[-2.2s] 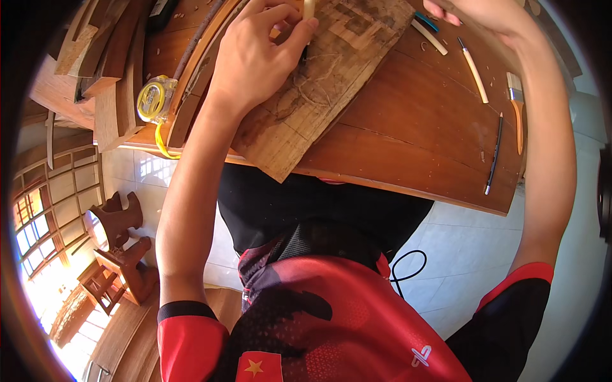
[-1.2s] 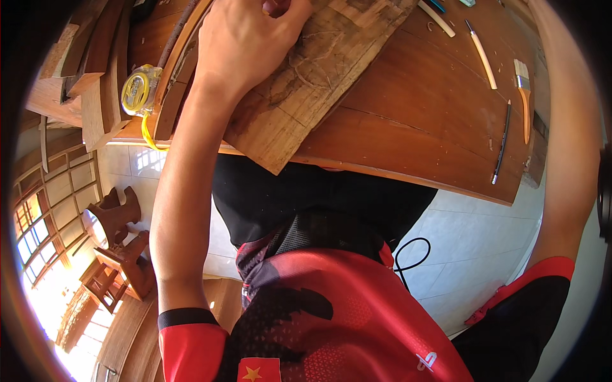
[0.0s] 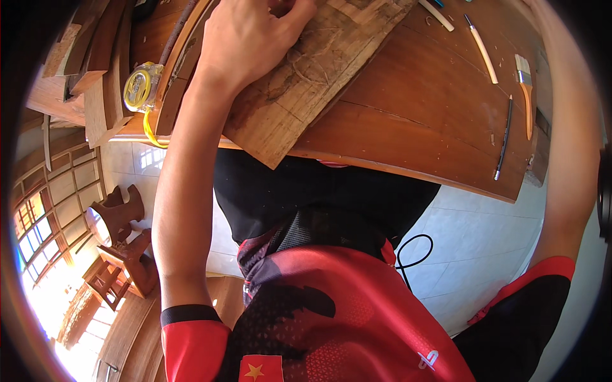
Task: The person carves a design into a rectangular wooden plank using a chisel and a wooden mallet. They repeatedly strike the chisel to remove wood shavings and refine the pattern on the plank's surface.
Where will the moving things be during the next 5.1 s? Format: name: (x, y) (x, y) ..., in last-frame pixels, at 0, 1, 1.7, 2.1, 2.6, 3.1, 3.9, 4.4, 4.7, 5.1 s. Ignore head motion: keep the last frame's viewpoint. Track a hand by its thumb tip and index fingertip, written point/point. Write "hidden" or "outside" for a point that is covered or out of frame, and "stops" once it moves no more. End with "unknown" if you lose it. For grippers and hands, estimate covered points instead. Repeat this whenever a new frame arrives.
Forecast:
chisel with pale wooden handle: hidden (297, 19) outside outside outside outside outside outside outside outside
wooden stick mallet: hidden hidden (404, 82) (391, 157) (498, 41) (472, 17) (482, 24) (476, 24) (470, 24) (479, 25)
left hand: outside outside outside outside outside/(288, 7) (301, 7)/(291, 10) (313, 7)/(288, 9) (306, 15)/(293, 9) (297, 17)/(293, 8) (311, 8)/(299, 9)
right hand: outside outside (428, 123)/(443, 109) (391, 158)/(391, 148) (476, 53)/(489, 34) (450, 33)/outside outside outside outside outside

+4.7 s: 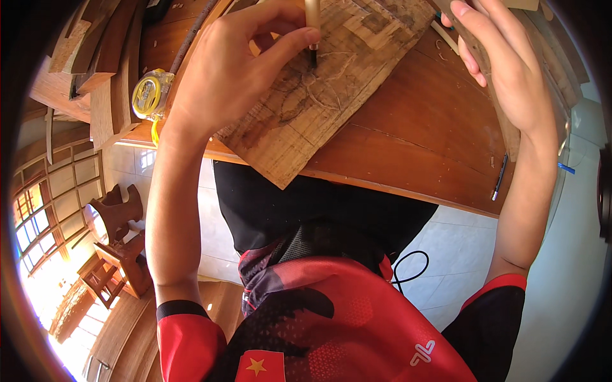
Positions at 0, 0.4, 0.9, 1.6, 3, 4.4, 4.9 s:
chisel with pale wooden handle: (313, 14) (322, 18) (325, 21) (327, 22) (326, 25) (332, 15) outside
wooden stick mallet: (482, 55) (491, 57) (512, 46) (505, 38) (506, 43) (484, 49) (357, 64)
left hand: (313, 36)/(309, 25) (328, 29)/(315, 29) (320, 31)/(308, 26) (328, 30)/(310, 29) (322, 35)/(300, 34) (325, 42)/(308, 35) (277, 10)/(268, 18)
right hand: outside outside outside outside outside outside (336, 77)/(349, 68)

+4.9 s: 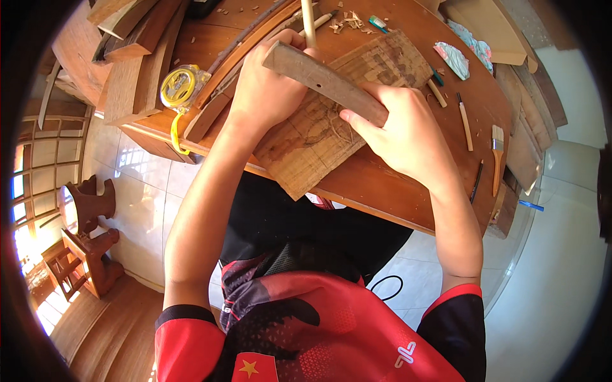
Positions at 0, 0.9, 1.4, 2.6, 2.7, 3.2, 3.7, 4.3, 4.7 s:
chisel with pale wooden handle: (309, 27) (308, 33) (309, 35) (280, 62) (274, 66) (267, 61) (267, 98) (257, 75) (272, 61)
wooden stick mallet: (368, 107) (445, 82) (442, 121) (439, 144) (435, 144) (437, 146) (442, 150) (448, 157) (449, 162)
left hand: (314, 48)/(302, 51) (312, 52)/(298, 57) (313, 53)/(306, 62) (275, 102)/(278, 91) (271, 105)/(274, 93) (281, 99)/(281, 92) (303, 109)/(288, 93) (296, 89)/(288, 68) (296, 77)/(272, 45)
right hand: (351, 115)/(360, 109) (415, 74)/(416, 81) (426, 123)/(441, 113) (441, 115)/(433, 114) (443, 112)/(433, 113) (451, 117)/(439, 114) (457, 119)/(443, 113) (466, 130)/(451, 121) (464, 138)/(450, 128)

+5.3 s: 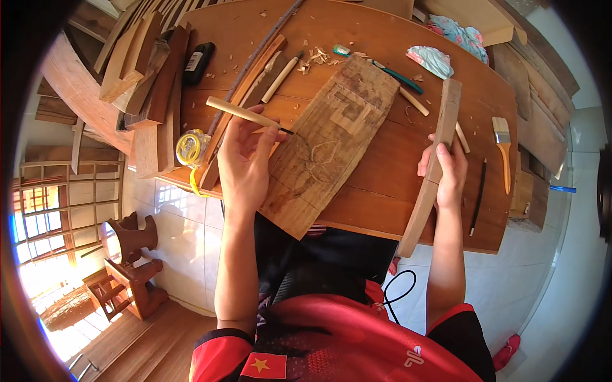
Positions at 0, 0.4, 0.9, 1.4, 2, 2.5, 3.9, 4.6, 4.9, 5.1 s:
chisel with pale wooden handle: (249, 116) (255, 111) (259, 104) (263, 99) (256, 109) (262, 99) (268, 99) stops
wooden stick mallet: (436, 167) (434, 168) (436, 169) (412, 111) (308, 35) (352, 15) hidden hidden hidden hidden
left hand: (273, 127)/(264, 109) (274, 123)/(270, 112) (279, 119)/(274, 112) (284, 117)/(275, 112) (275, 122)/(273, 119) (282, 120)/(278, 112) stops
right hand: (441, 144)/(430, 137) (439, 143)/(429, 136) (442, 143)/(431, 134) (407, 111)/(395, 98) (309, 48)/(311, 14) (336, 31)/outside (306, 16)/(287, 9) (290, 12)/(270, 8) (282, 14)/(262, 13) (279, 21)/(264, 16)

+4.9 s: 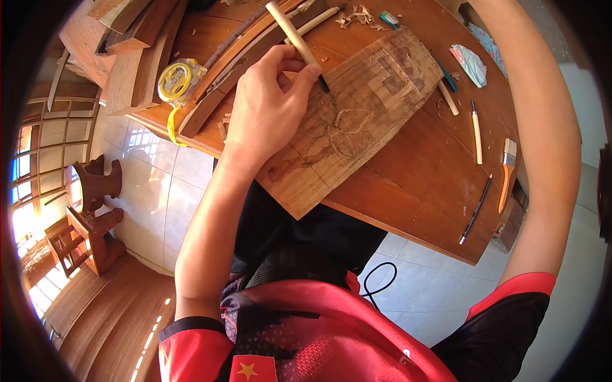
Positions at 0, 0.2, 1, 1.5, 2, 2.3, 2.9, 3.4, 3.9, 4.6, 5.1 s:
chisel with pale wooden handle: (298, 44) (294, 42) (295, 44) (300, 45) (301, 46) (306, 48) (305, 49) (307, 51) (311, 51) (317, 53) (318, 54)
left hand: (312, 69)/(301, 60) (311, 69)/(299, 61) (311, 68)/(298, 59) (313, 67)/(304, 61) (315, 69)/(304, 63) (318, 72)/(308, 65) (317, 73)/(306, 65) (319, 73)/(306, 65) (322, 76)/(309, 69) (327, 80)/(313, 72) (329, 80)/(313, 75)

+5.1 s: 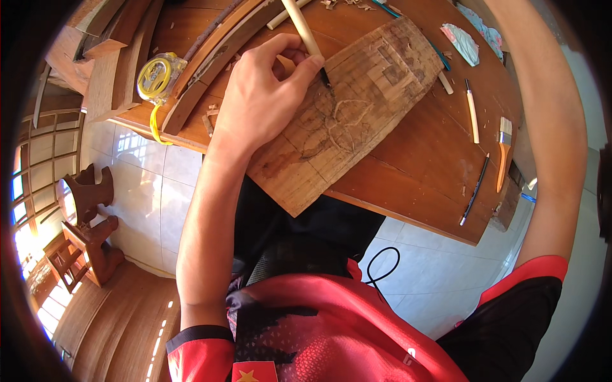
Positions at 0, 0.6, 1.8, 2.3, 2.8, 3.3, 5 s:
chisel with pale wooden handle: (306, 35) (305, 34) (302, 33) (308, 38) (310, 40) (312, 43) (338, 44)
wooden stick mallet: hidden outside hidden hidden hidden hidden (458, 18)
carved rectangular wooden plank: (347, 114) (347, 114) (347, 114) (347, 114) (347, 114) (347, 114) (368, 127)
left hand: (319, 62)/(301, 59) (324, 63)/(308, 57) (316, 55)/(307, 55) (317, 58)/(307, 58) (319, 58)/(305, 57) (324, 65)/(308, 67) (343, 82)/(330, 80)
right hand: outside outside outside outside outside outside (448, 23)/outside

